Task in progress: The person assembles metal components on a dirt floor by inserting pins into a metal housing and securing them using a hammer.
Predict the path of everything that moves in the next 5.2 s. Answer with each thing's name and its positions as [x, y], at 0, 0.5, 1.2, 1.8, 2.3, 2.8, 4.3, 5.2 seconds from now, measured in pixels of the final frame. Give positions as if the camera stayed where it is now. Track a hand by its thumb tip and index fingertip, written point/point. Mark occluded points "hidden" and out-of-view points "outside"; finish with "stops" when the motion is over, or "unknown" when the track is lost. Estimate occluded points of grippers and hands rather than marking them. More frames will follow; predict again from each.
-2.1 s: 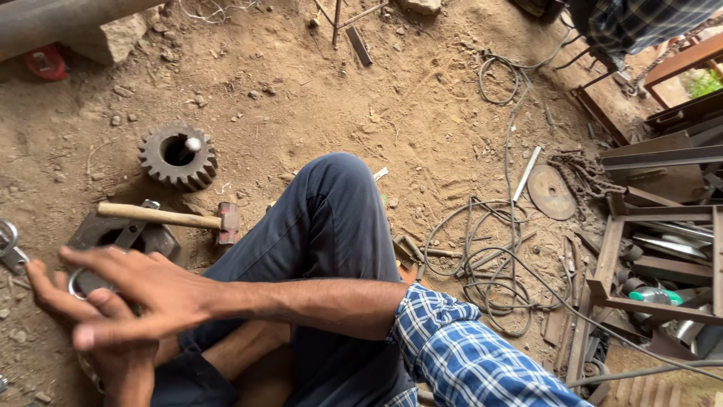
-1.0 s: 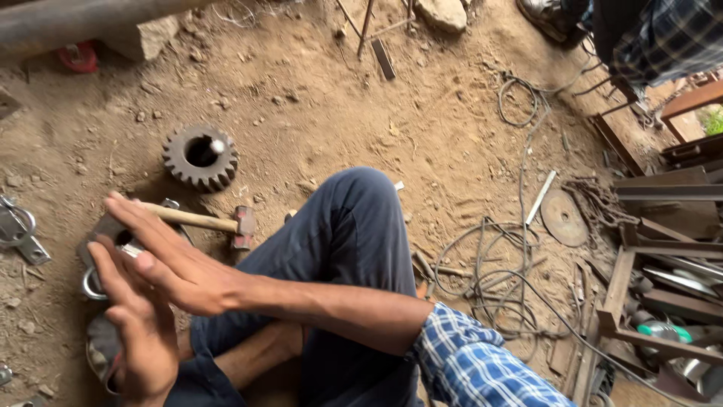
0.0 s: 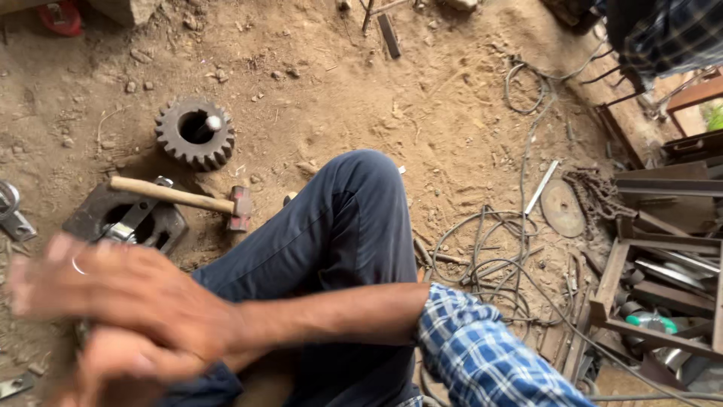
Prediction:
small sledge hammer with wooden handle: [198, 200] [198, 200] [198, 200] [198, 200] [198, 200] [194, 193] [253, 179] [250, 201]
steel chisel punch: [209, 125] [209, 125] [207, 115] [166, 122] [55, 246] [7, 244] [49, 260] [84, 257]
shiny metal clamp with ring: [122, 231] [122, 231] [122, 231] [113, 242] [123, 227] [130, 215] stops
left hand: [39, 320]/[75, 233] [177, 294]/[182, 287] [59, 258]/[42, 226] [102, 241]/[40, 221] [91, 235]/[92, 229] [47, 226]/[57, 223] [104, 241]/[90, 252] [119, 248]/[111, 259]
right hand: [135, 363]/[80, 299] [160, 386]/[95, 331] [202, 129]/[216, 96] [156, 118]/[169, 105] [83, 240]/[50, 185] [184, 182]/[171, 161] [266, 182]/[257, 183] [198, 195]/[171, 161]

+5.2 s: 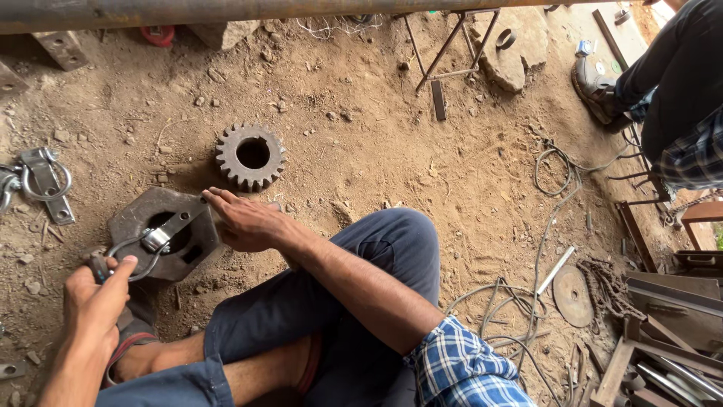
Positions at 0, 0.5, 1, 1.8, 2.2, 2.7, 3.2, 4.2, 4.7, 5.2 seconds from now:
small sledge hammer with wooden handle: [265, 240] [274, 232] [273, 231] [275, 231] [270, 240] [265, 227] [248, 176] [271, 177] stops
steel chisel punch: [101, 271] [113, 292] [113, 291] [112, 281] [70, 273] [22, 251] [39, 247] [166, 193] [172, 185] [175, 192]
left hand: [131, 259]/[120, 268] [121, 260]/[117, 267] [83, 256]/[95, 275] [99, 241]/[106, 247] [87, 257]/[67, 249] [61, 252]/[37, 242] [52, 242]/[37, 234] [193, 198]/[175, 191] stops
right hand: [219, 224]/[204, 188] [221, 231]/[206, 177] [217, 223]/[215, 167] [230, 222]/[211, 175] [236, 205]/[209, 177] [251, 232]/[262, 216] [257, 178]/[262, 163] [266, 180]/[276, 176] [267, 174]/[275, 182] [265, 173]/[275, 178]

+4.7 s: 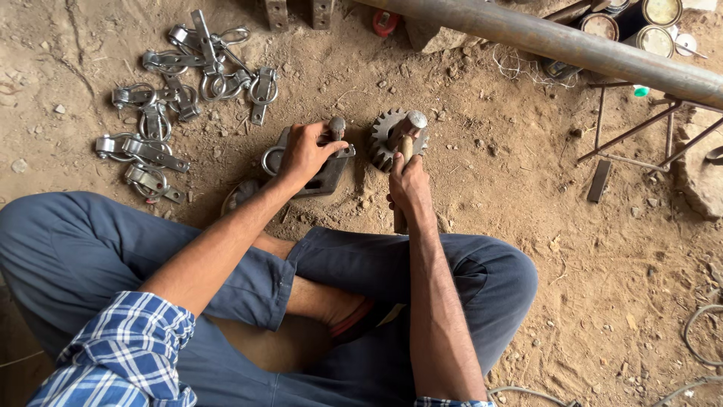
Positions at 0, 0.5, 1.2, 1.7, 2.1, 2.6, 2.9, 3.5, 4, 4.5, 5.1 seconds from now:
small sledge hammer with wooden handle: [406, 155] [405, 154] [406, 154] [405, 155] [407, 152] [369, 140] [424, 103] [351, 141] [414, 190] [415, 184] [415, 183]
steel chisel punch: [334, 130] [334, 135] [334, 133] [335, 138] [335, 137] [332, 137] [336, 140] [336, 139] [264, 141] [270, 146] [302, 137]
left hand: [343, 145]/[335, 133] [343, 149]/[336, 133] [343, 147]/[336, 131] [343, 149]/[338, 135] [345, 148]/[336, 132] [340, 148]/[335, 133] [341, 147]/[336, 131] [344, 147]/[336, 134] [273, 140]/[273, 140] [278, 149]/[271, 143] [316, 144]/[314, 141]
right hand: [402, 155]/[404, 167] [401, 153]/[406, 164] [399, 157]/[407, 165] [396, 166]/[412, 167] [402, 152]/[409, 163] [361, 159]/[373, 161] [402, 142]/[414, 136] [349, 158]/[351, 169] [404, 182]/[409, 191] [405, 177]/[410, 187] [403, 176]/[406, 186]

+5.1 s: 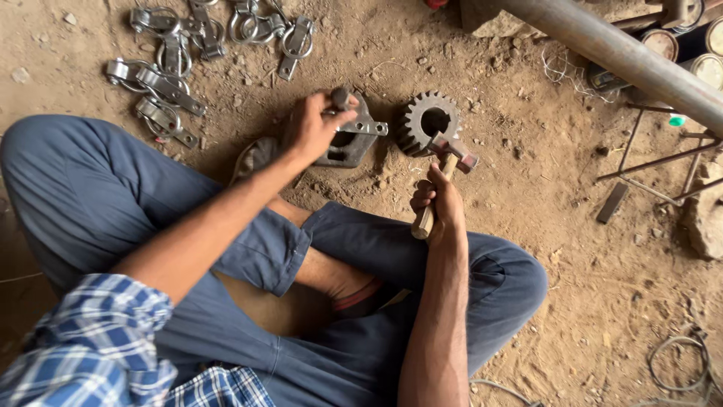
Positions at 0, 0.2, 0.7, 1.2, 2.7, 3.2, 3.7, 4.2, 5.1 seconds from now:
small sledge hammer with wooden handle: [444, 175] [443, 173] [445, 173] [447, 172] [419, 146] [443, 177] [441, 174] [442, 175] [419, 148]
steel chisel punch: [339, 102] [347, 104] [349, 113] [368, 110] [378, 125] [337, 104] [353, 112] [350, 114] [378, 117]
left hand: [352, 113]/[350, 109] [361, 116]/[358, 106] [361, 121]/[362, 112] [379, 123]/[376, 110] [380, 138]/[379, 117] [351, 112]/[354, 108] [366, 122]/[365, 115] [366, 123]/[366, 116] [379, 130]/[376, 117]
right hand: [433, 165]/[434, 176] [434, 167]/[434, 176] [435, 163]/[437, 176] [438, 163]/[438, 174] [405, 163]/[414, 174] [433, 169]/[431, 179] [430, 166]/[427, 176] [431, 167]/[428, 178] [399, 169]/[404, 177]

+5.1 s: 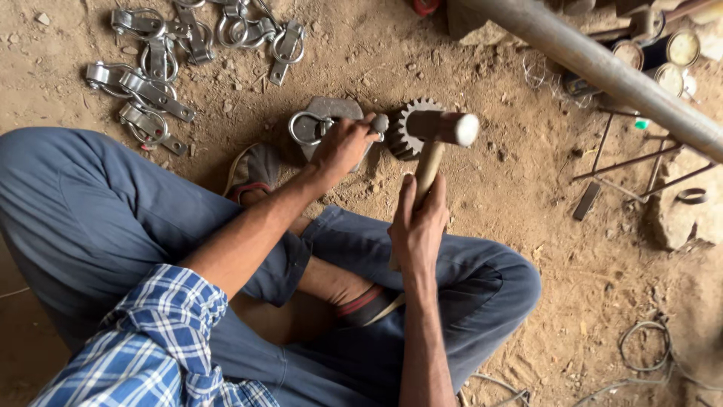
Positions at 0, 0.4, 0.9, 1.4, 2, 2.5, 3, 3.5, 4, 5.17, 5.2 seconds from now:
small sledge hammer with wooden handle: [429, 162] [432, 141] [405, 156] [390, 160] [450, 204] [443, 201] [442, 204] [435, 202] [434, 198] [430, 192] [429, 191]
steel chisel punch: [375, 125] [386, 131] [381, 140] [376, 141] [358, 86] [388, 118] [386, 137] [348, 102] [348, 108] [259, 108] [259, 109]
left hand: [376, 138]/[373, 125] [375, 144]/[378, 133] [379, 148]/[387, 131] [376, 143]/[380, 126] [379, 96]/[368, 101] [389, 124]/[377, 125] [384, 146]/[371, 140] [350, 109]/[340, 103] [351, 115]/[339, 106] [272, 141]/[253, 131] [271, 141]/[252, 131]
right hand: [411, 182]/[413, 189] [414, 161]/[421, 169] [385, 178]/[399, 189] [374, 176]/[399, 168] [448, 198]/[450, 208] [429, 202]/[433, 207] [428, 200]/[433, 203] [423, 197]/[427, 202] [421, 195]/[421, 200] [412, 195]/[410, 199] [412, 194]/[409, 199]

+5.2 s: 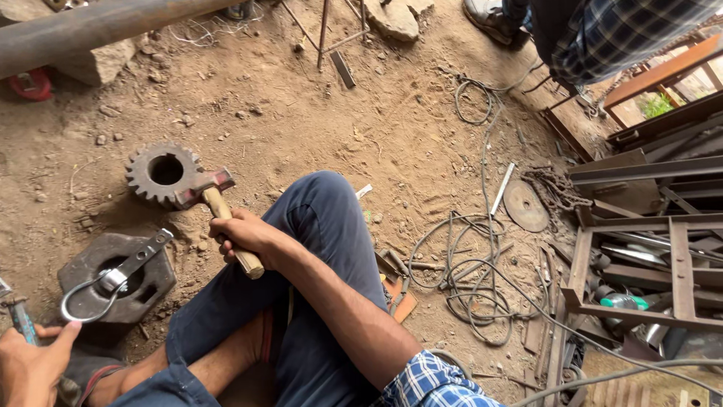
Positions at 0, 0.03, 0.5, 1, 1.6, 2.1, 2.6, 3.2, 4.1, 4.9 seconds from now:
small sledge hammer with wooden handle: [220, 210] [219, 210] [224, 216] [240, 208] [224, 208] [223, 205] stops
steel chisel punch: [23, 321] [25, 322] [13, 310] [0, 296] [84, 263] [101, 258] [110, 255] [101, 256] [122, 249] [119, 251]
shiny metal clamp with ring: [113, 280] [113, 280] [113, 280] [113, 280] [113, 280] [100, 267] [99, 267] [101, 266] [107, 269] [111, 265]
left hand: [79, 321]/[48, 339] [79, 322]/[47, 340] [71, 308]/[67, 326] [37, 298]/[27, 299] [106, 262]/[106, 250] [124, 260]/[118, 248] [128, 252]/[122, 244] [120, 254]/[114, 245] [142, 247]/[133, 240] [143, 248]/[131, 238]
right hand: [210, 229]/[215, 232] [210, 229]/[214, 233] [212, 229]/[216, 232] [231, 224]/[238, 223] [224, 225]/[221, 220] [221, 218]/[220, 216] stops

